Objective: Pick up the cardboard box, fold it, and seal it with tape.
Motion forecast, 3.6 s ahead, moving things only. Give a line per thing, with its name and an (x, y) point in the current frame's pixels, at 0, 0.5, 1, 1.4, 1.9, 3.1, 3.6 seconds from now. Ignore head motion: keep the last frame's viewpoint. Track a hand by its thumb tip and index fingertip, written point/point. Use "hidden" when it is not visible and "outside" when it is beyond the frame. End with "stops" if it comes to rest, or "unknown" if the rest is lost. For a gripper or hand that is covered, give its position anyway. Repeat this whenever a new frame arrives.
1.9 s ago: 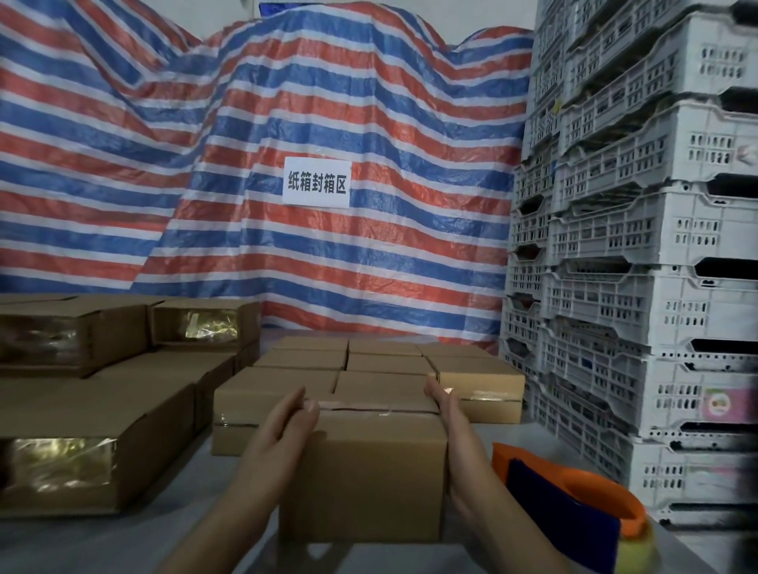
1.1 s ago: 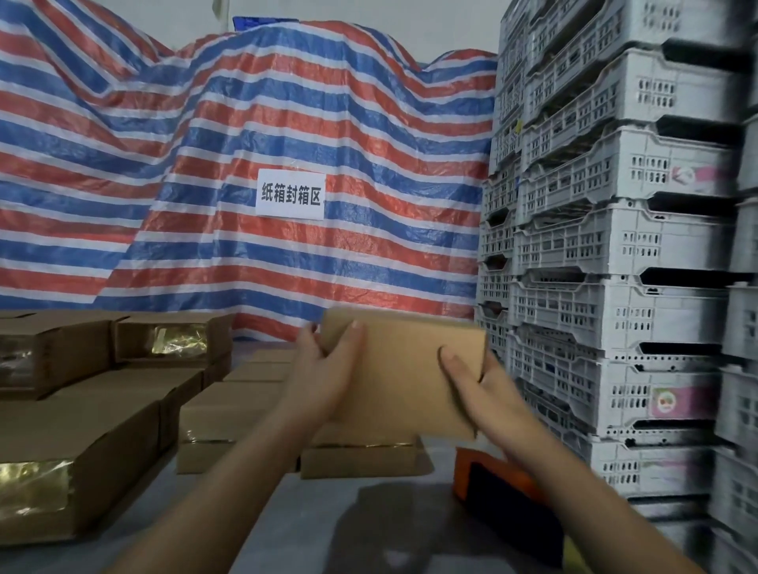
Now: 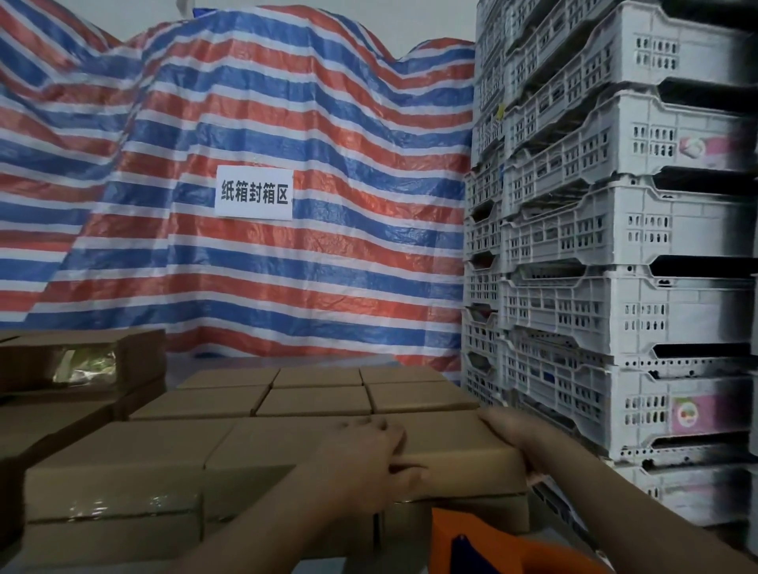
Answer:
brown cardboard box: (450, 471) (448, 469) (431, 492) stops
left hand: (428, 468)/(400, 433) (422, 441)/(393, 431) (207, 419)/(189, 435) outside (12, 572)/outside outside outside
right hand: (472, 413)/(473, 443) (494, 377)/(498, 406) (330, 363)/(331, 399) outside (210, 573)/outside outside outside

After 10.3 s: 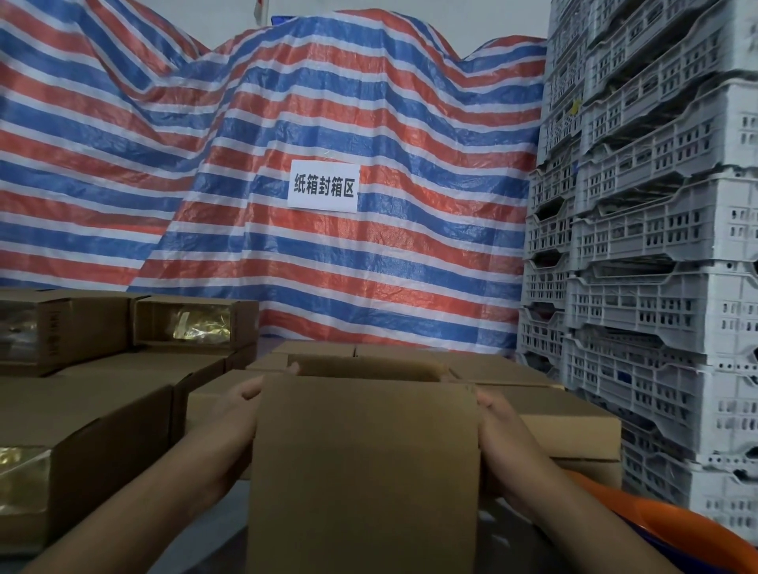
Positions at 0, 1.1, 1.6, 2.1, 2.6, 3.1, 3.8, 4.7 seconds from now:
brown cardboard box: (365, 467) (365, 482) (365, 490) (365, 493) (370, 493) (368, 502) (365, 510) (403, 537)
orange and blue tape dispenser: (663, 527) (663, 527) (663, 527) (663, 527) (663, 527) (663, 527) (613, 529) (470, 335)
left hand: (301, 377)/(313, 386) (299, 399)/(298, 363) (297, 395)/(312, 374) (296, 399)/(317, 390) (441, 452)/(418, 391) (433, 458)/(406, 394) (434, 457)/(403, 395) (355, 317)/(402, 385)
right hand: (434, 381)/(416, 416) (426, 410)/(416, 407) (433, 397)/(430, 364) (429, 403)/(406, 400) (426, 397)/(407, 399) (477, 388)/(482, 402) (557, 496)/(620, 535) (461, 260)/(449, 308)

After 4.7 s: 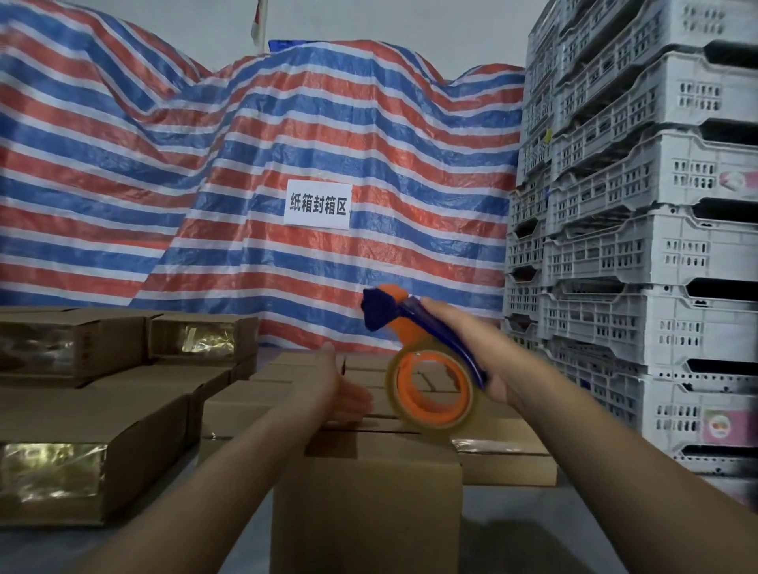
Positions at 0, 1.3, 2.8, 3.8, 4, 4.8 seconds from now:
orange and blue tape dispenser: (424, 359) (402, 380) (403, 383) (419, 397) (420, 398) (454, 401)
left hand: (340, 344)/(375, 395) (310, 340)/(343, 381) (319, 373)/(327, 373) (299, 382)/(297, 409) (310, 399)/(304, 414) (288, 410)/(292, 431)
right hand: (418, 302)/(410, 337) (379, 320)/(384, 353) (371, 322)/(382, 353) (371, 345)/(382, 364) (371, 343)/(383, 364) (405, 349)/(418, 374)

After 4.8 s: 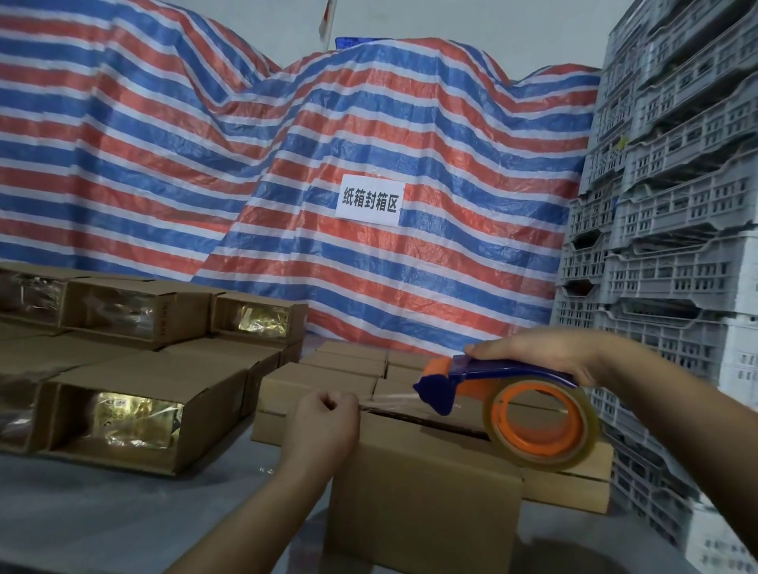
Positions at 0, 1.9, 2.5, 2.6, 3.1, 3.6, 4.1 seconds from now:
orange and blue tape dispenser: (512, 408) (494, 416) (611, 454) (619, 459) (633, 458) (666, 494) (694, 508)
left hand: (342, 395)/(344, 416) (377, 402)/(367, 421) (377, 408)/(365, 431) (379, 406)/(363, 428) (493, 489)/(469, 434) (521, 496)/(478, 451) (530, 505)/(515, 431)
right hand: (466, 351)/(472, 377) (440, 365)/(436, 367) (523, 392)/(543, 415) (523, 394)/(538, 418) (524, 399)/(539, 421) (552, 420)/(579, 458) (580, 438)/(618, 478)

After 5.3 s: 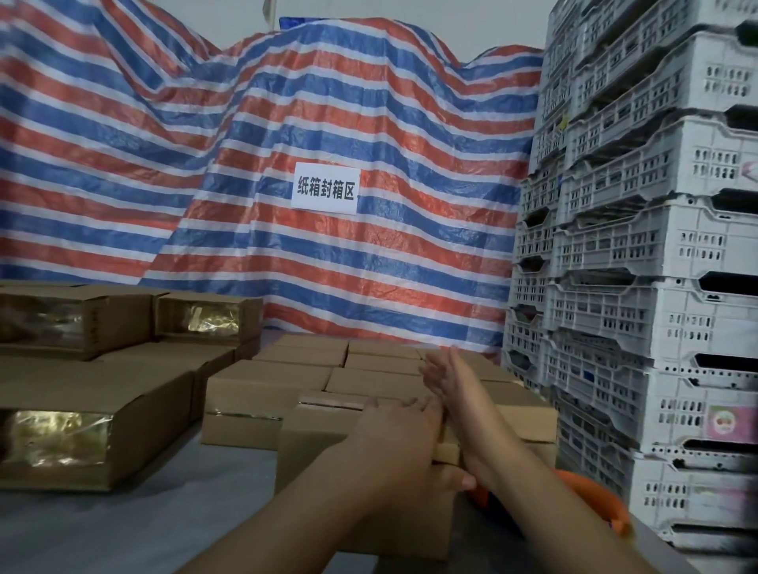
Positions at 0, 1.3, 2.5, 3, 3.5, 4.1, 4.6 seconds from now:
brown cardboard box: (367, 476) (347, 411) (318, 318) (314, 324) stops
left hand: (471, 477)/(446, 397) (298, 340)/(282, 340) (292, 291)/(281, 297) (290, 278)/(286, 290) (261, 229)/(253, 251) (29, 257)/(23, 285) (24, 302)/(16, 269)
right hand: (446, 347)/(420, 351) (384, 407)/(404, 375) (338, 308)/(335, 317) (349, 289)/(355, 301) (311, 261)/(324, 275) (139, 292)/(157, 308) (58, 305)/(82, 287)

